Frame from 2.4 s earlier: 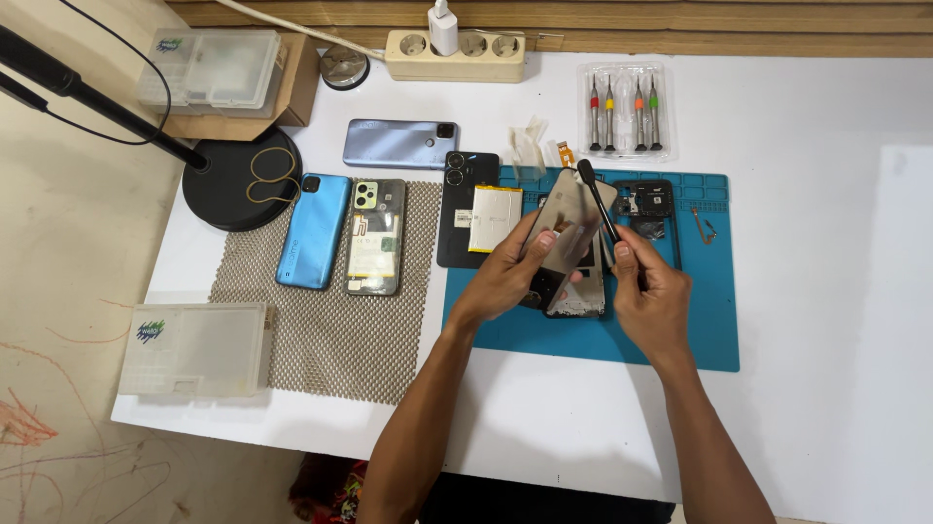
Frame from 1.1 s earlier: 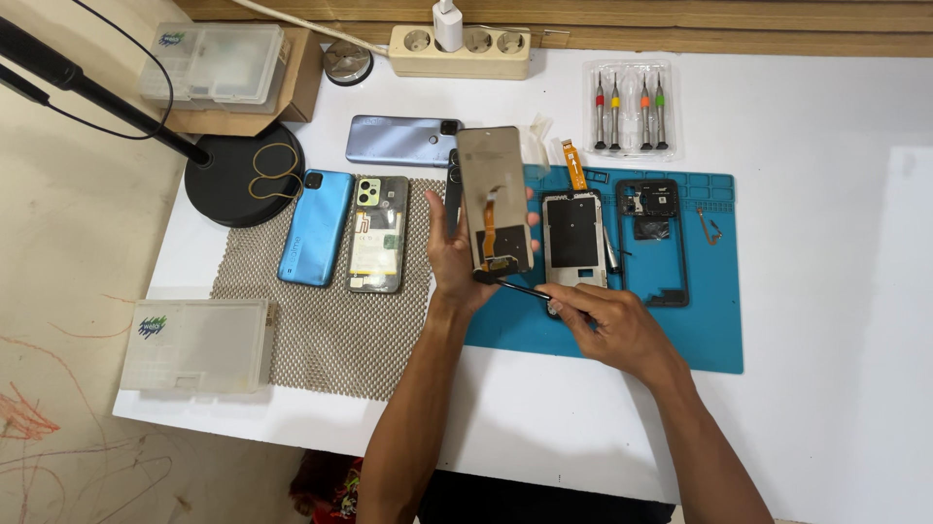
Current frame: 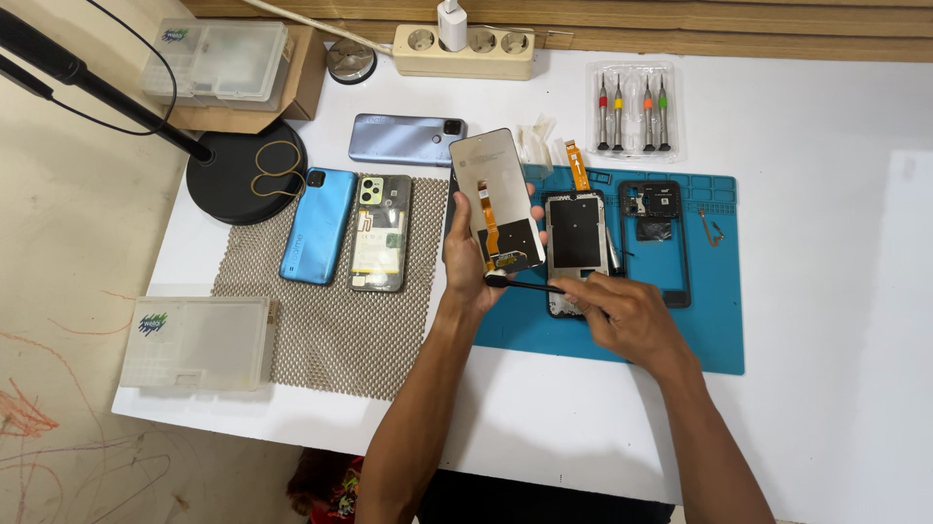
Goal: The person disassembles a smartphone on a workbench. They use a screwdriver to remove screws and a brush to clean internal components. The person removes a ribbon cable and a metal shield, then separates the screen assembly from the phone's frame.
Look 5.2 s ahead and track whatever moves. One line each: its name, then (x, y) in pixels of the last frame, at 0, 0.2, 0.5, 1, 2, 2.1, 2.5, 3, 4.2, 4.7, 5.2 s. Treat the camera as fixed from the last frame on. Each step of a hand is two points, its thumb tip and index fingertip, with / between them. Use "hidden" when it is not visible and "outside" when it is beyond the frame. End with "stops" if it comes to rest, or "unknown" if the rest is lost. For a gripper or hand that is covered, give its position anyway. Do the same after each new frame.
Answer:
smartphone screen assembly: (497, 202) (491, 200) (485, 199) (495, 201) (521, 207) (531, 213) (547, 227) (525, 210) (555, 223) (549, 217) (555, 223)
black toothbrush: (548, 288) (561, 280) (590, 268) (563, 281) (598, 266) (600, 255) (620, 244) (583, 285) (636, 251) stops
left hand: (457, 192)/(528, 185) (453, 191)/(523, 182) (447, 192)/(506, 174) (457, 191)/(523, 179) (492, 205)/(524, 200) (499, 206)/(532, 207) (514, 217)/(545, 224) (498, 204)/(530, 214) (530, 211)/(560, 232) (519, 210)/(553, 208) (531, 213)/(556, 242)
right hand: (585, 299)/(555, 281) (591, 292)/(568, 274) (622, 281)/(600, 263) (598, 292)/(575, 278) (614, 274)/(604, 261) (618, 267)/(609, 253) (631, 256)/(625, 239) (598, 293)/(586, 278) (586, 281)/(575, 283) (591, 281)/(574, 273) (591, 276)/(580, 281)

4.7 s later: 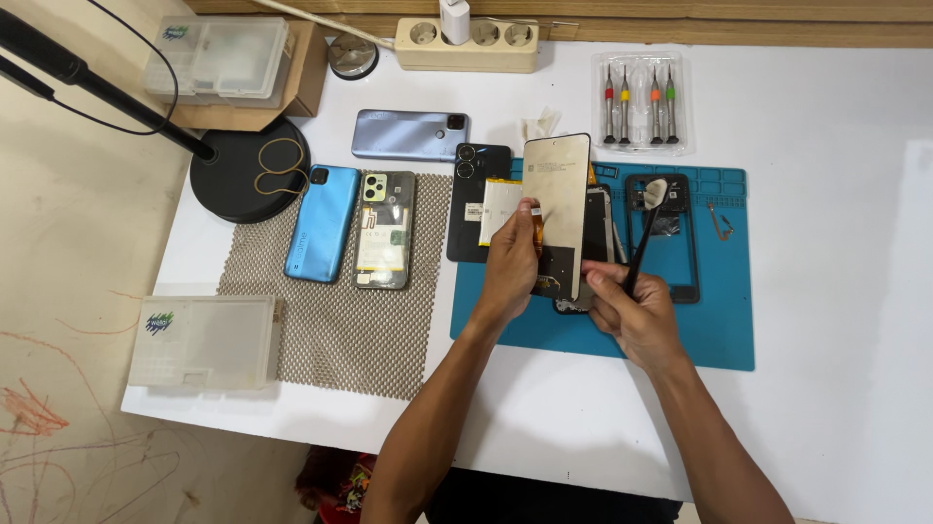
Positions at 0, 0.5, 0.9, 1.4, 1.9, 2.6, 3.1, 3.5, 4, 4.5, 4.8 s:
black toothbrush: (641, 245) (641, 244) (627, 252) (622, 246) (624, 243) (624, 243) (615, 247) (620, 242) (611, 249) (674, 221) (696, 227)
left hand: (523, 207)/(558, 205) (535, 210)/(561, 239) (524, 203)/(556, 209) (530, 209)/(559, 211) (532, 207)/(560, 228) (538, 209)/(560, 236) (526, 206)/(562, 221) (543, 209)/(569, 237) (544, 213)/(565, 236) (520, 207)/(553, 230) (509, 207)/(543, 214)
right hand: (597, 279)/(579, 270) (597, 274)/(585, 279) (585, 283)/(576, 272) (595, 265)/(579, 274) (594, 266)/(585, 275) (597, 265)/(587, 273) (588, 275)/(581, 269) (597, 262)/(587, 274) (601, 260)/(599, 267) (662, 236)/(669, 241) (651, 239)/(637, 247)

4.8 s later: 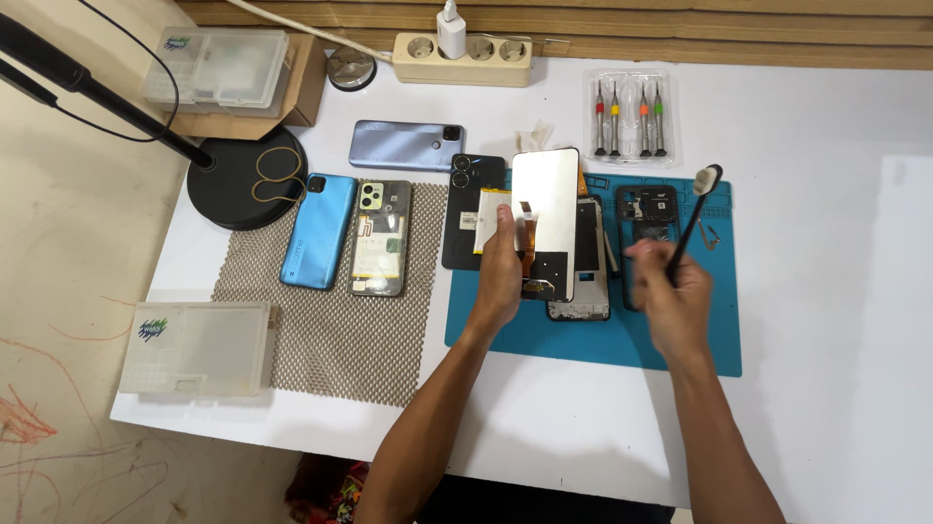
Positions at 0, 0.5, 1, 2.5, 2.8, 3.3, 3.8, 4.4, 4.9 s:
smartphone screen assembly: (544, 223) (551, 226) (556, 229) (562, 234) (565, 235) (551, 226) stops
black toothbrush: (685, 233) (631, 243) (628, 237) (606, 262) (612, 278) (623, 252) (604, 256) (618, 246) (620, 242)
left hand: (503, 214)/(537, 220) (567, 232)/(564, 229) (570, 234)/(570, 233) (576, 241)/(572, 233) (578, 243)/(573, 233) (566, 232)/(563, 223) (571, 238)/(563, 230) (556, 227)/(558, 224) (561, 229)/(564, 233)
right hand: (641, 244)/(628, 252) (586, 277)/(577, 276) (602, 266)/(585, 280) (590, 279)/(583, 288) (594, 286)/(594, 297) (584, 275)/(580, 273) (585, 275)/(580, 275) (584, 282)/(575, 270) (592, 270)/(580, 283)

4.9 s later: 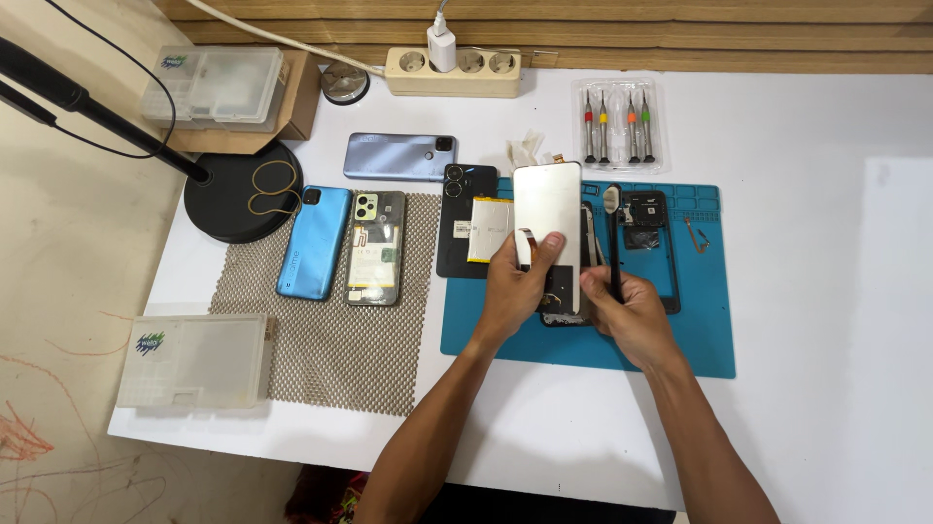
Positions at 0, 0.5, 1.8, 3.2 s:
right hand: (586, 278)/(575, 290) (590, 274)/(585, 290) (595, 272)/(587, 286) (590, 269)/(584, 259)

